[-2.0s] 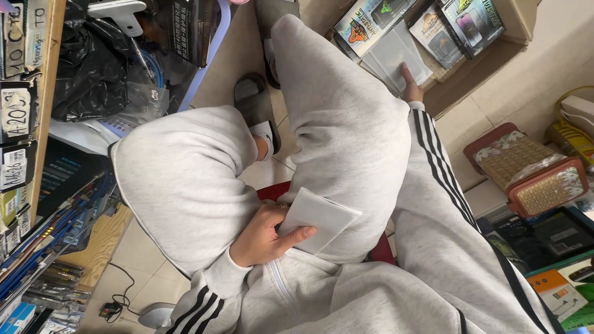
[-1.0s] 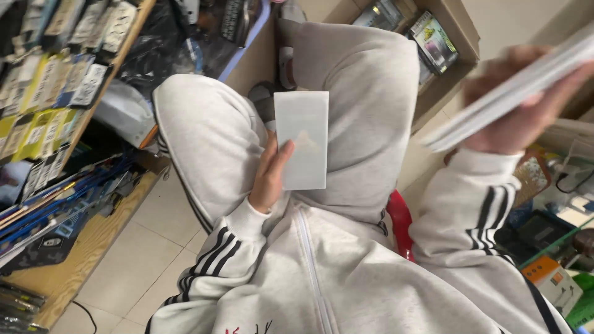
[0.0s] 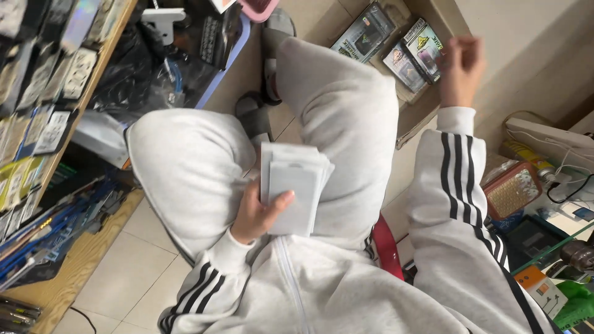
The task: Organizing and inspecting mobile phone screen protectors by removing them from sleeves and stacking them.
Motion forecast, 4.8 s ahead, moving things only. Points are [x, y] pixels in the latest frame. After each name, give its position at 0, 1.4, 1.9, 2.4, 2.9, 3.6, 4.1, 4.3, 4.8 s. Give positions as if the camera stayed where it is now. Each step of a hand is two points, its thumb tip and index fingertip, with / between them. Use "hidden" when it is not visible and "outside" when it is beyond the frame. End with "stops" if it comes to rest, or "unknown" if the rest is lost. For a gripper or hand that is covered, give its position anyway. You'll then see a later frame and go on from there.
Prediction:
stack of white sleeved screen protectors: [294, 188] [319, 176] [321, 174] [318, 202] [190, 224] [112, 205] [92, 220] [95, 215] [125, 194]
black and green screen protector box: [426, 47] [417, 36] [446, 36] [497, 63] [233, 206] [219, 185] [209, 206] [209, 207] [211, 198]
left hand: [291, 193]/[290, 181] [314, 188]/[290, 189] [315, 184]/[306, 187] [306, 213]/[334, 197] [160, 233]/[174, 146] [88, 215]/[39, 168] [102, 206]/[25, 198] [106, 205]/[31, 189] [145, 214]/[112, 163]
right hand: [453, 39]/[452, 45] [399, 61]/[431, 38] [422, 38]/[468, 27] [481, 74]/[490, 84] [219, 214]/[254, 147] [232, 211]/[213, 152] [226, 235]/[206, 160] [223, 234]/[206, 160] [221, 222]/[210, 153]

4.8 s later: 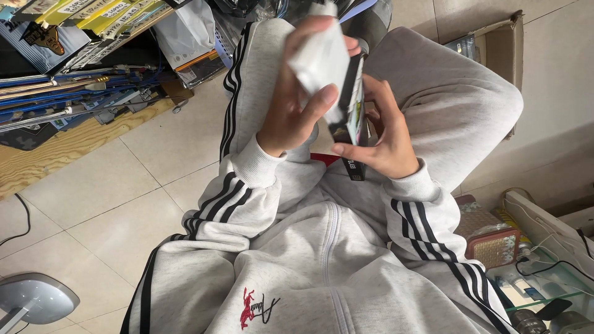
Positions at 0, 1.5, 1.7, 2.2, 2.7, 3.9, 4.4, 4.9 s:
black and green screen protector box: [352, 116] [369, 142] [376, 141] [377, 129] [371, 102] [48, 108] hidden hidden
left hand: [335, 90]/[328, 27] [357, 92]/[362, 90] [361, 101]/[355, 104] [361, 104]/[379, 87] [367, 112]/[373, 87] [72, 146]/[75, 138] [66, 96]/[109, 56] [77, 53]/[127, 56]
right hand: [333, 146]/[354, 78] [378, 144]/[361, 98] [392, 133]/[359, 94] [390, 121]/[374, 84] [335, 127]/[394, 59] [379, 101]/[379, 92] [384, 105]/[384, 102] [387, 103]/[385, 98]

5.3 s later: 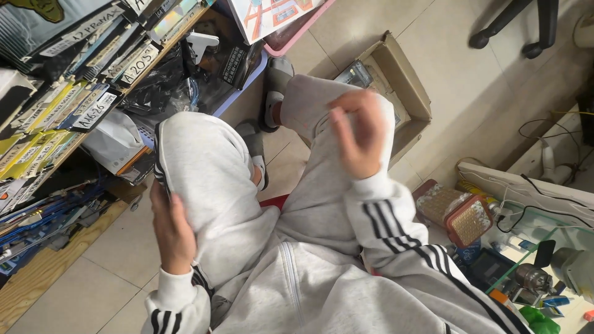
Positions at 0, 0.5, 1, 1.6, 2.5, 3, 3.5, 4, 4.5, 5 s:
black antistatic screen protector box: hidden [382, 106] [382, 106] [369, 109] [419, 68] [289, 130] [263, 156] [256, 205] [101, 265] [265, 199]
second stack of white sleeved screen protectors: hidden hidden hidden hidden hidden hidden hidden hidden [286, 149] [270, 125]
left hand: [169, 193]/[157, 175] [237, 218]/[207, 183] [238, 202]/[225, 180] [233, 203]/[216, 183] [235, 182]/[225, 163] [246, 173]/[209, 132] [256, 195]/[209, 148] [287, 249]/[213, 234] outside [247, 167]/[226, 138]
right hand: [333, 109]/[330, 109] [382, 102]/[384, 102] [372, 136]/[386, 136] [357, 121]/[379, 97] [458, 66]/[496, 63] [297, 148]/[299, 103] [322, 138]/[301, 86] [296, 127]/[264, 127] [297, 120]/[285, 114] [300, 120]/[292, 105]

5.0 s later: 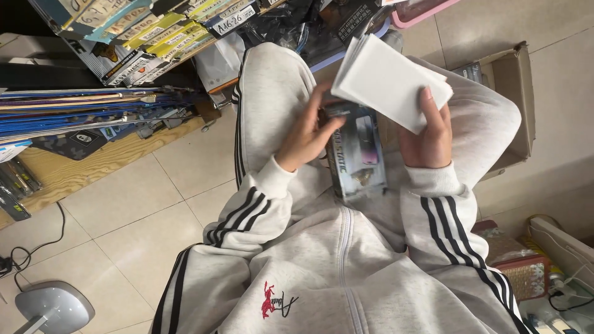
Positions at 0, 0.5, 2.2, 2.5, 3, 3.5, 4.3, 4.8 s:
black antistatic screen protector box: [357, 151] [359, 183] hidden hidden hidden hidden hidden hidden
second stack of white sleeved screen protectors: [392, 83] [334, 115] [321, 97] [310, 94] [377, 140] [356, 126] [348, 106] [344, 108]
left hand: [346, 119]/[340, 84] [333, 98]/[350, 98] [314, 89]/[343, 78] [294, 86]/[322, 64] [345, 121]/[370, 104] [346, 110]/[375, 132] [337, 107]/[338, 94] [341, 105]/[312, 63]
right hand: [427, 88]/[423, 71] [337, 144]/[329, 135] outside/[588, 106] [373, 104]/[370, 88] [412, 99]/[394, 92] [367, 112]/[379, 81] [400, 84]/[413, 75] [416, 79]/[427, 76]

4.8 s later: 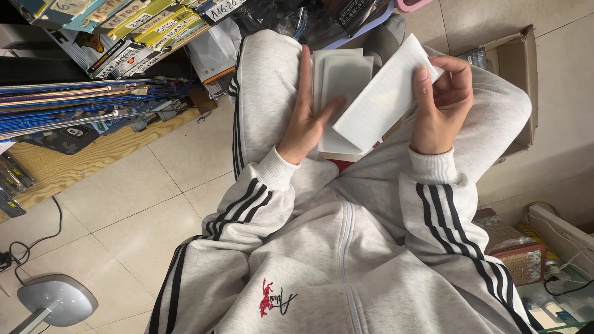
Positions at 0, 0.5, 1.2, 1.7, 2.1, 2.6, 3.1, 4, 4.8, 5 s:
second stack of white sleeved screen protectors: [343, 100] [344, 108] [353, 120] [350, 118] [351, 119] [355, 123] [358, 128] [358, 122] [353, 126] [353, 127]
black screen protector with gold gorilla logo: [386, 95] [395, 87] [380, 100] [380, 100] [378, 106] [421, 88] [392, 88] [415, 70] [385, 68] [385, 68]
left hand: [341, 97]/[310, 52] [333, 97]/[358, 88] [365, 126]/[370, 116] [366, 124]/[371, 111] [366, 125]/[371, 111] [366, 126]/[373, 114] [367, 132]/[365, 133] [358, 120]/[330, 131] stops
right hand: [420, 69]/[432, 65] [437, 64]/[446, 72] [431, 68]/[431, 88] [442, 65]/[427, 88] [416, 75]/[413, 88] [466, 63]/[457, 72] [406, 73]/[404, 62] [445, 64]/[442, 43] [411, 72]/[452, 29] [413, 74]/[460, 30]

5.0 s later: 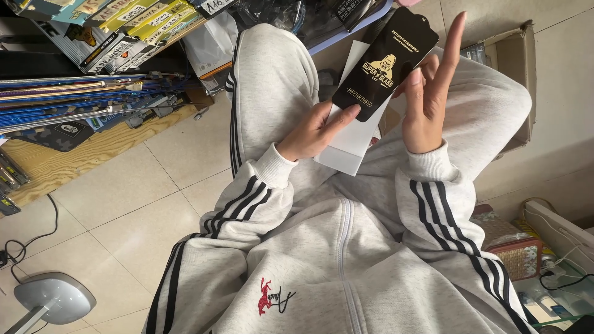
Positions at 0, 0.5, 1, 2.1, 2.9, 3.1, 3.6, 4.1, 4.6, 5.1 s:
second stack of white sleeved screen protectors: [353, 123] [346, 113] [352, 125] [352, 124] [352, 132] [354, 136] [352, 131] [343, 131] [330, 174] [313, 219]
black screen protector with gold gorilla logo: [385, 64] [362, 50] [380, 68] [380, 66] [388, 75] [389, 82] [385, 77] [364, 75] [345, 140] [326, 200]
left hand: [356, 113]/[327, 124] [346, 94]/[354, 98] [357, 115]/[333, 127] [356, 111]/[340, 126] [360, 118]/[350, 130] [362, 123]/[334, 132] [359, 118]/[337, 131] [345, 113]/[340, 126] [332, 160]/[318, 169] [319, 214]/[323, 205]
right hand: [414, 70]/[462, 25] [372, 91]/[357, 64] [413, 70]/[418, 30] [384, 85]/[365, 62] [389, 83]/[379, 55] [416, 69]/[409, 35] [405, 74]/[398, 41] [376, 97]/[364, 64] [364, 158]/[364, 118] [343, 226]/[327, 192]

